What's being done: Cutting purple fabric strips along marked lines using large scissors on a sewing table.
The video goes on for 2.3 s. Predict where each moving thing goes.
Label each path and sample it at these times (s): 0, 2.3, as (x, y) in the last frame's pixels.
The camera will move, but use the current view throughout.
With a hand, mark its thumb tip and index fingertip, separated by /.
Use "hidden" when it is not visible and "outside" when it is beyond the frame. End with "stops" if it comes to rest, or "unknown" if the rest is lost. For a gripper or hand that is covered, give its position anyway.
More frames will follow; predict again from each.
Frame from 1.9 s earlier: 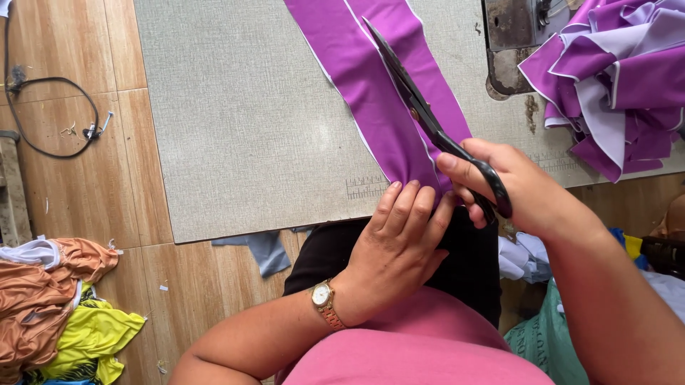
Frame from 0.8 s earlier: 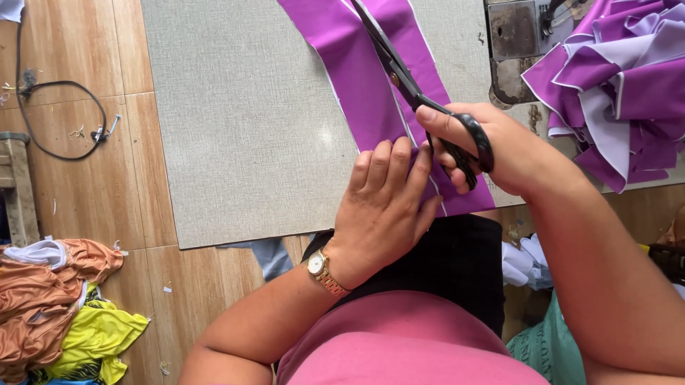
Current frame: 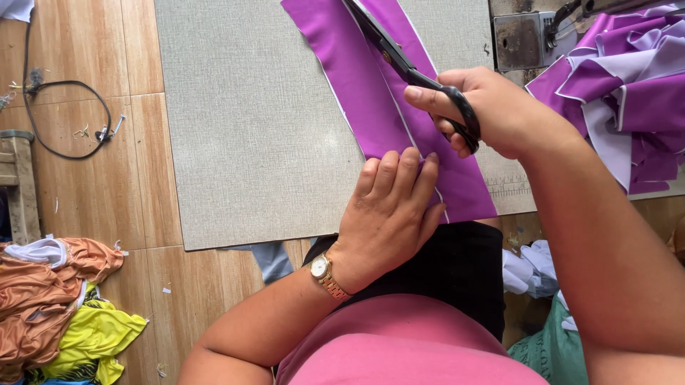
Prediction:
large black scissors: (412, 75) (516, 80)
narrow purple fabric piece: (394, 107) (614, 91)
left hand: (441, 203)/(432, 157) (429, 256)/(441, 226)
right hand: (405, 94)/(437, 114) (642, 138)/(642, 98)

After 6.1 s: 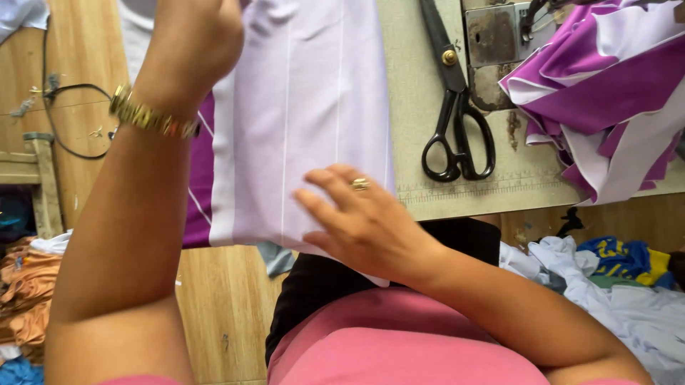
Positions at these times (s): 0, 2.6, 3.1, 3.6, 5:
large black scissors: (454, 81) (486, 233) (478, 252) (517, 263) (509, 273)
large purple fabric sheet with white lines: (289, 123) (283, 108) hidden hidden (291, 117)
left hand: (238, 2)/outside (353, 4)/(297, 21) unknown
right hand: (301, 234)/(298, 194) (490, 300)/(516, 282) (487, 314)/(510, 299) (505, 321)/(507, 310) (521, 333)/(513, 326)

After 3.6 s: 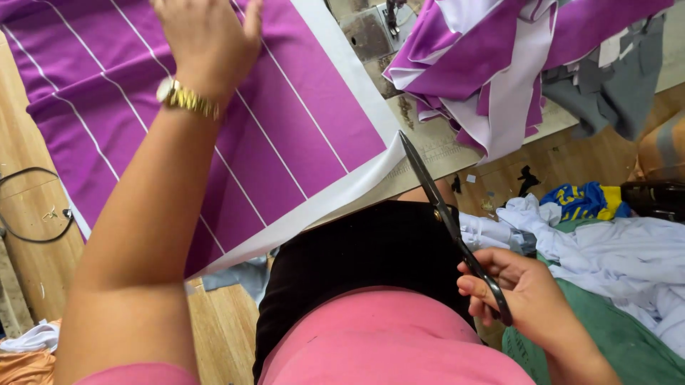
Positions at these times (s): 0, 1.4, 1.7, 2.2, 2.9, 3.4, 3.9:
large black scissors: (452, 227) (451, 238) (447, 235) (449, 245) (451, 255) (441, 242) (438, 238)
large purple fabric sheet with white lines: hidden (216, 148) (216, 144) (220, 151) (220, 154) (219, 156) (216, 163)
right hand: (461, 284)/(463, 274) (478, 291)/(472, 287) (473, 283)/(473, 288) (477, 298)/(481, 302) (473, 307)/(474, 307) (465, 295)/(473, 298) (459, 291)/(469, 294)

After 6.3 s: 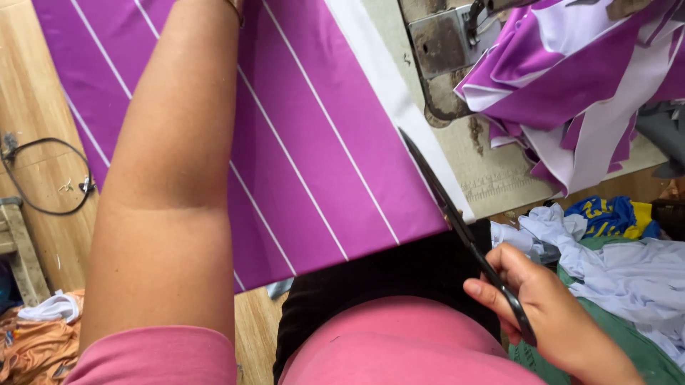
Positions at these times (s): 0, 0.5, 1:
large black scissors: (464, 233) (459, 247) (464, 233)
right hand: (468, 287)/(493, 294) (472, 303)/(489, 300) (477, 293)/(498, 296)

